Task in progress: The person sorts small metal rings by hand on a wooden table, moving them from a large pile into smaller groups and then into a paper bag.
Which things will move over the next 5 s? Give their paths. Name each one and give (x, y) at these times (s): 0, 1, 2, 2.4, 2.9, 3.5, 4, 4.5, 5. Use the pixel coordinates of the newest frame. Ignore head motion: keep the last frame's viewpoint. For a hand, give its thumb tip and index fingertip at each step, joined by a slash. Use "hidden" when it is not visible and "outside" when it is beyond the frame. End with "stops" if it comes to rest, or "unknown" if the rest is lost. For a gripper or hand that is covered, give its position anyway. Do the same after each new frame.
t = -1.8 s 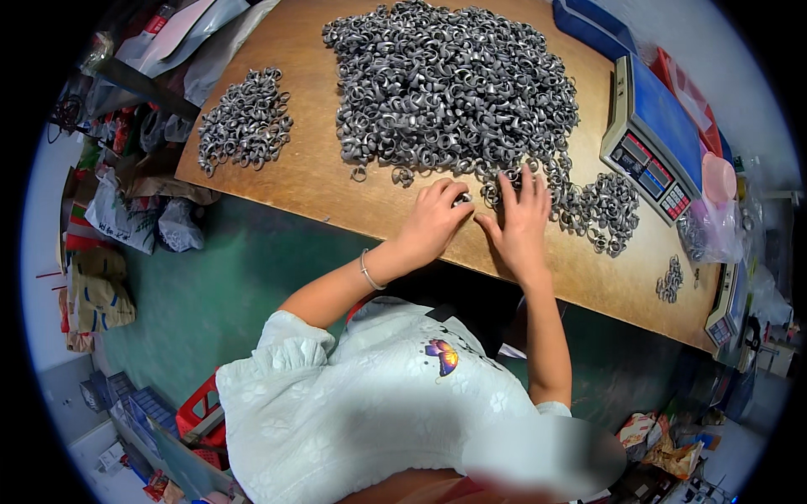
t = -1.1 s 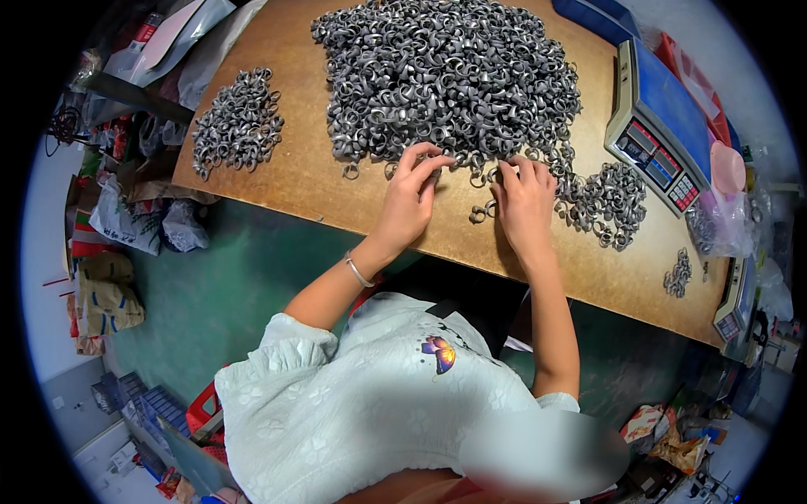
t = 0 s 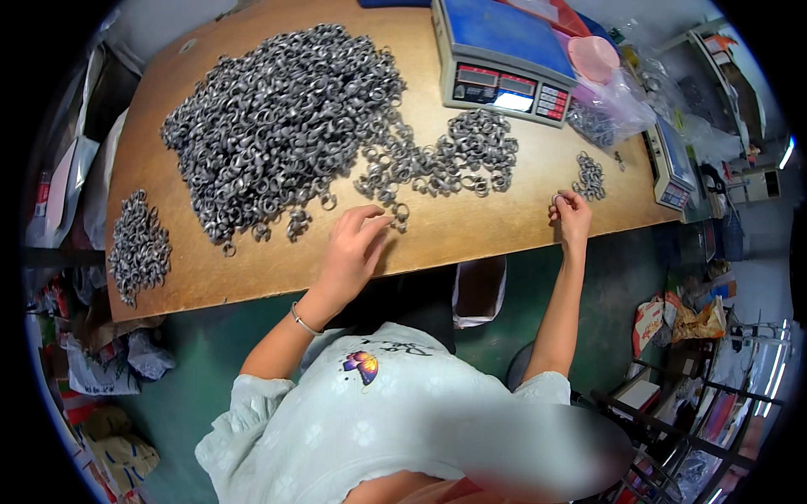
loose group of metal rings: (477, 151) (471, 148) (477, 153) (478, 150) (482, 168) (493, 173) (491, 182) (477, 193) (482, 194)
small cluster of metal rings: (391, 170) (388, 162) (390, 174) (393, 180) (418, 188) stops
left hand: (378, 240)/(386, 221) (391, 194)/(403, 187) (403, 186)/(408, 179) (392, 198)/(396, 185) (423, 175)/(431, 150) (437, 184)/(455, 161) (441, 189)/(444, 172) (469, 155)/(477, 128) (464, 148)/(485, 124)
right hand: (557, 196)/(556, 190) (468, 188)/(463, 178) (464, 194)/(466, 173) (476, 176)/(479, 160) (472, 196)/(475, 187) (472, 175)/(475, 156) (492, 188)/(501, 169) (495, 162)/(505, 146) (487, 147)/(494, 125)

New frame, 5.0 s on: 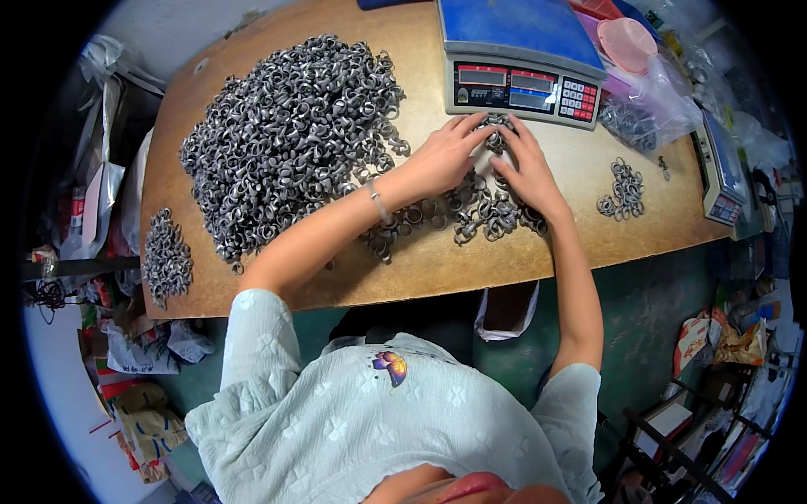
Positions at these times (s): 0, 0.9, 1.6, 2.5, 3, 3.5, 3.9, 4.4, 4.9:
loose group of metal rings: (492, 212) (490, 209) (478, 209) (478, 209) (466, 203) (451, 199) (490, 178) (490, 177) (502, 179)
handful of metal rings: (497, 134) (432, 151) (445, 155) hidden hidden hidden hidden hidden hidden
small cluster of metal rings: (403, 220) (403, 220) (403, 220) (403, 220) (371, 211) (410, 185) (424, 166) (414, 173) (404, 179)
left hand: (471, 160)/(494, 131) (434, 153)/(446, 145) (434, 161)/(461, 143) (471, 309)/(488, 292) (407, 254)/(407, 216) (453, 247)/(443, 203) (514, 213)/(511, 178) (414, 202)/(414, 174) (408, 207)/(408, 185)
right hand: (500, 156)/(507, 130) (532, 203)/(537, 171) (552, 175)/(551, 167) (548, 202)/(554, 191) (507, 219)/(534, 182) (489, 215)/(510, 175) (527, 171)/(543, 148) (504, 199)/(508, 170) (449, 194)/(449, 187)

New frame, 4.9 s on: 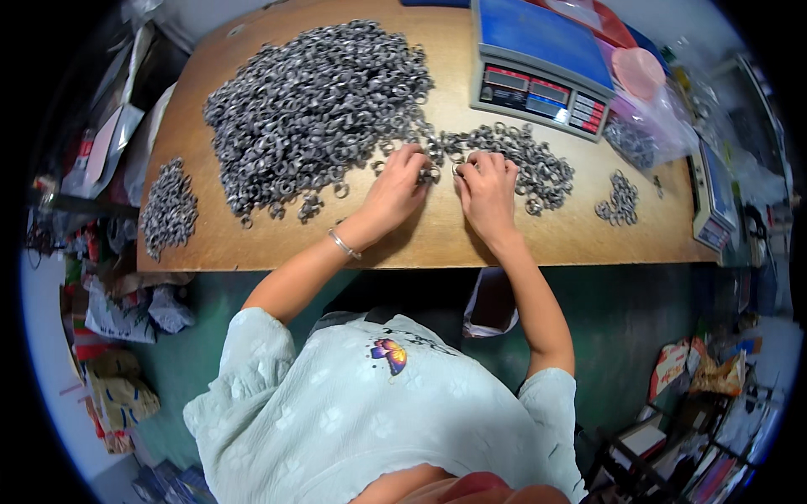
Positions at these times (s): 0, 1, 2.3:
left hand: (424, 186)/(428, 164) (459, 174)/(472, 143) (336, 226)/(322, 201)
right hand: (464, 178)/(466, 172) (502, 194)/(504, 179) (387, 191)/(387, 173)

